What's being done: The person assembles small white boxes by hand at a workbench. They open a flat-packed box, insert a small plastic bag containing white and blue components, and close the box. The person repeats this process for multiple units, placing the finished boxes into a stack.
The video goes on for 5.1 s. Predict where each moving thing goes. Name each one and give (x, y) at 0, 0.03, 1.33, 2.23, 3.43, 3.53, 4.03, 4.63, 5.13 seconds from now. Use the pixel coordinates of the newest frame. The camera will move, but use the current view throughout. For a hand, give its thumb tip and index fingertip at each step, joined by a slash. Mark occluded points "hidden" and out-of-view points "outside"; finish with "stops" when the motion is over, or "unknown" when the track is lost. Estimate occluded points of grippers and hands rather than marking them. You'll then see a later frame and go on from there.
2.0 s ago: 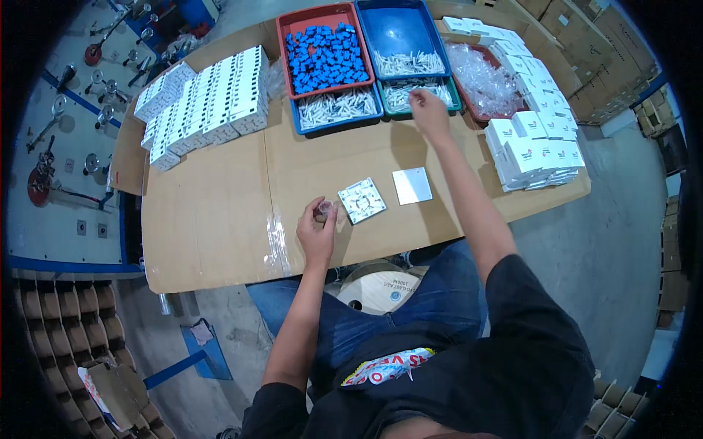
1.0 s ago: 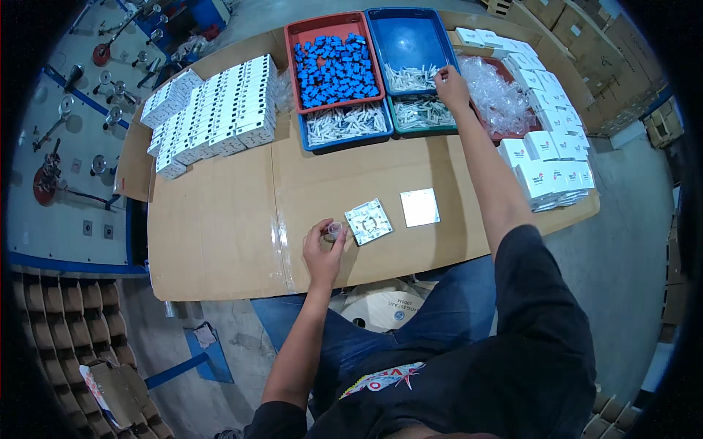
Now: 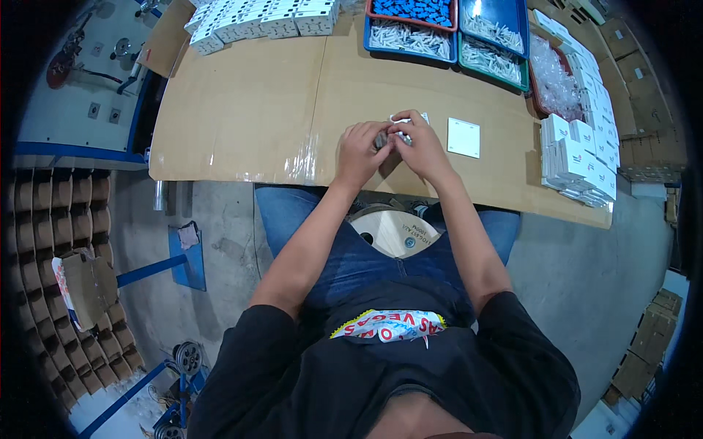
small clear plastic bag: (381, 139) (381, 140) (379, 140) (373, 130) (379, 132) (381, 132) (378, 137) (400, 106) (454, 103)
left hand: (391, 144)/(389, 126) (391, 143)/(389, 126) (392, 145)/(387, 125) (384, 130)/(374, 117) (390, 139)/(379, 120) (389, 141)/(380, 122) (385, 142)/(382, 124) (391, 109)/(392, 78) (445, 94)/(450, 26)
right hand: (395, 134)/(392, 130) (395, 134)/(391, 130) (384, 132)/(383, 132) (409, 64)/(409, 60) (403, 113)/(405, 108) (397, 120)/(399, 115) (389, 133)/(387, 131) (417, 103)/(410, 94) (461, 102)/(450, 79)

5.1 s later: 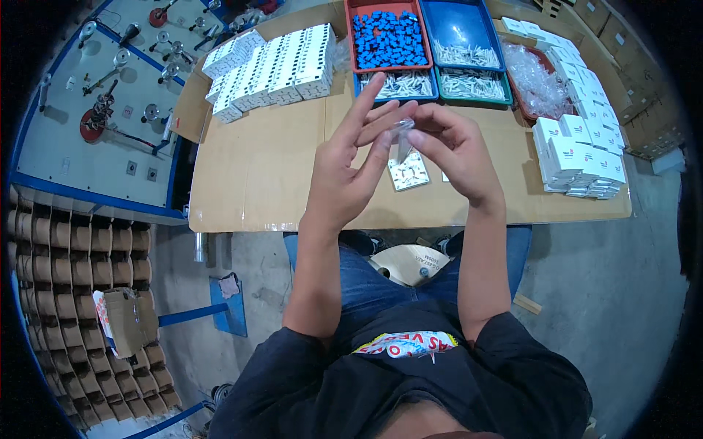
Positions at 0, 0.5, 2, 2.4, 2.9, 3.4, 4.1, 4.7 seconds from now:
small clear plastic bag: (402, 139) (395, 142) (390, 153) (392, 155) (394, 154) (389, 157) stops
left hand: (390, 134)/(379, 79) (390, 138)/(379, 114) (382, 143)/(382, 140) (386, 145)/(387, 143) (385, 146)/(382, 138) (375, 143)/(374, 140) (386, 150)/(380, 142) (383, 151)/(381, 142)
right hand: (410, 137)/(400, 120) (412, 133)/(404, 122) (403, 144)/(403, 137) (403, 145)/(403, 140) (404, 144)/(404, 139) (399, 148)/(400, 142) stops

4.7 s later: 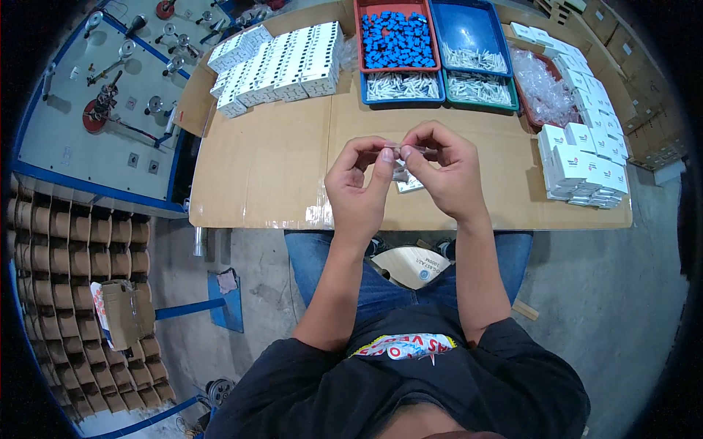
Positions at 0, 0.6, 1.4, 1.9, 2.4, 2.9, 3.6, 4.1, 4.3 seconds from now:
small clear plastic bag: (399, 162) (397, 163) (398, 143) (410, 168) (410, 175) stops
left hand: (390, 153)/(388, 144) (388, 151)/(385, 145) (381, 141)/(382, 128) (398, 166)/(397, 157) (403, 180)/(400, 173) (404, 178)/(402, 173) (402, 177)/(397, 176) (408, 194)/(390, 158) (411, 204)/(395, 159)
right hand: (402, 152)/(405, 147) (399, 153)/(402, 148) (411, 139)/(407, 133) (425, 168)/(419, 164) (420, 172)/(419, 167) (421, 174)/(422, 170) (424, 177)/(424, 175) (424, 182)/(423, 177) (428, 160)/(428, 157)

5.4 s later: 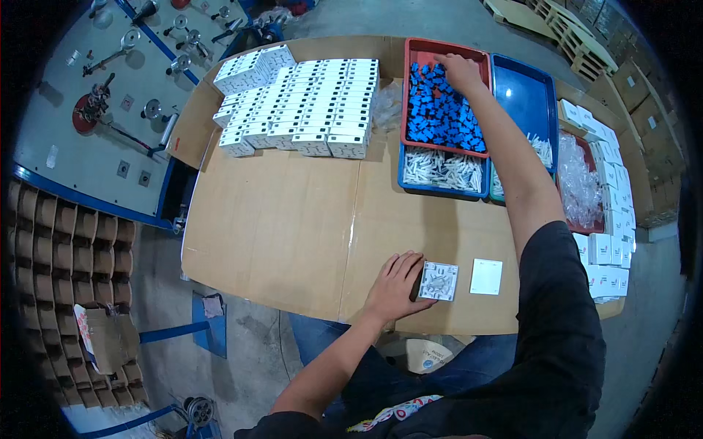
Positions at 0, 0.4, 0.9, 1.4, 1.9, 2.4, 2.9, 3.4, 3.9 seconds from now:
small blue plastic component: hidden (440, 58) (441, 191) (453, 253) (459, 261) (444, 259) (431, 262) (427, 262) (425, 260)
right hand: (446, 66)/(435, 58) (446, 61)/(440, 53) (448, 190)/(442, 180) (464, 251)/(452, 249) (471, 263)/(457, 254) (451, 263)/(447, 252) (430, 267)/(433, 255) (427, 267)/(430, 257) (436, 273)/(439, 255)

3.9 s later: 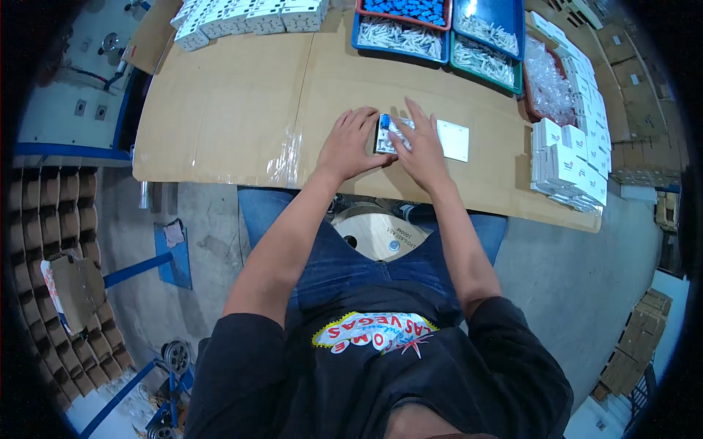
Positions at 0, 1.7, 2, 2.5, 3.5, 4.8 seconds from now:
small clear plastic bag: (389, 138) (370, 160) (368, 162) hidden hidden hidden
small white box tray: (395, 136) (370, 160) stops
white square box lid: (453, 140) (435, 146) (394, 160) (380, 163) stops
small blue plastic component: (384, 121) (386, 148) hidden hidden hidden hidden
left hand: (390, 156)/(380, 114) (346, 137)/(383, 136) (355, 139)/(386, 143) (361, 143)/(383, 147) (359, 144)/(383, 147) (365, 145)/(386, 149)
right hand: (397, 134)/(400, 117) (459, 130)/(426, 117) (382, 174)/(390, 138) (369, 185)/(375, 147) (369, 186)/(370, 149) (373, 181)/(377, 148)

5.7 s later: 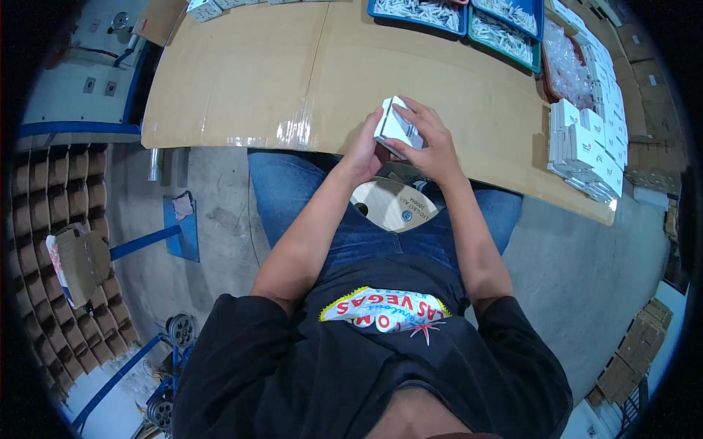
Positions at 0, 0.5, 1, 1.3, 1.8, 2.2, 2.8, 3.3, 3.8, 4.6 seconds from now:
small clear plastic bag: hidden hidden hidden hidden (383, 120) hidden hidden hidden hidden (408, 143)
small white box tray: (386, 127) (386, 125) (384, 122) (385, 119) (383, 122) (383, 123) (382, 125) (383, 124) (395, 131) (409, 144)
white square box lid: (402, 125) (399, 125) (401, 126) (403, 125) (408, 124) (399, 125) (397, 126) (400, 126) (408, 128) (421, 112)
left hand: (378, 108)/(402, 114) (379, 108)/(404, 115) (386, 115)/(404, 120) (390, 121)/(403, 123) (371, 104)/(402, 109) (376, 107)/(401, 115) (378, 109)/(401, 115) (375, 114)/(402, 118) (374, 104)/(412, 116) (380, 114)/(426, 126)
right hand: (388, 143)/(394, 108) (386, 147)/(388, 112) (388, 151)/(389, 114) (390, 151)/(396, 112) (393, 143)/(403, 106) (385, 150)/(392, 111) (384, 151)/(387, 111) (387, 147)/(389, 109) (406, 149)/(401, 114) (424, 99)/(402, 101)

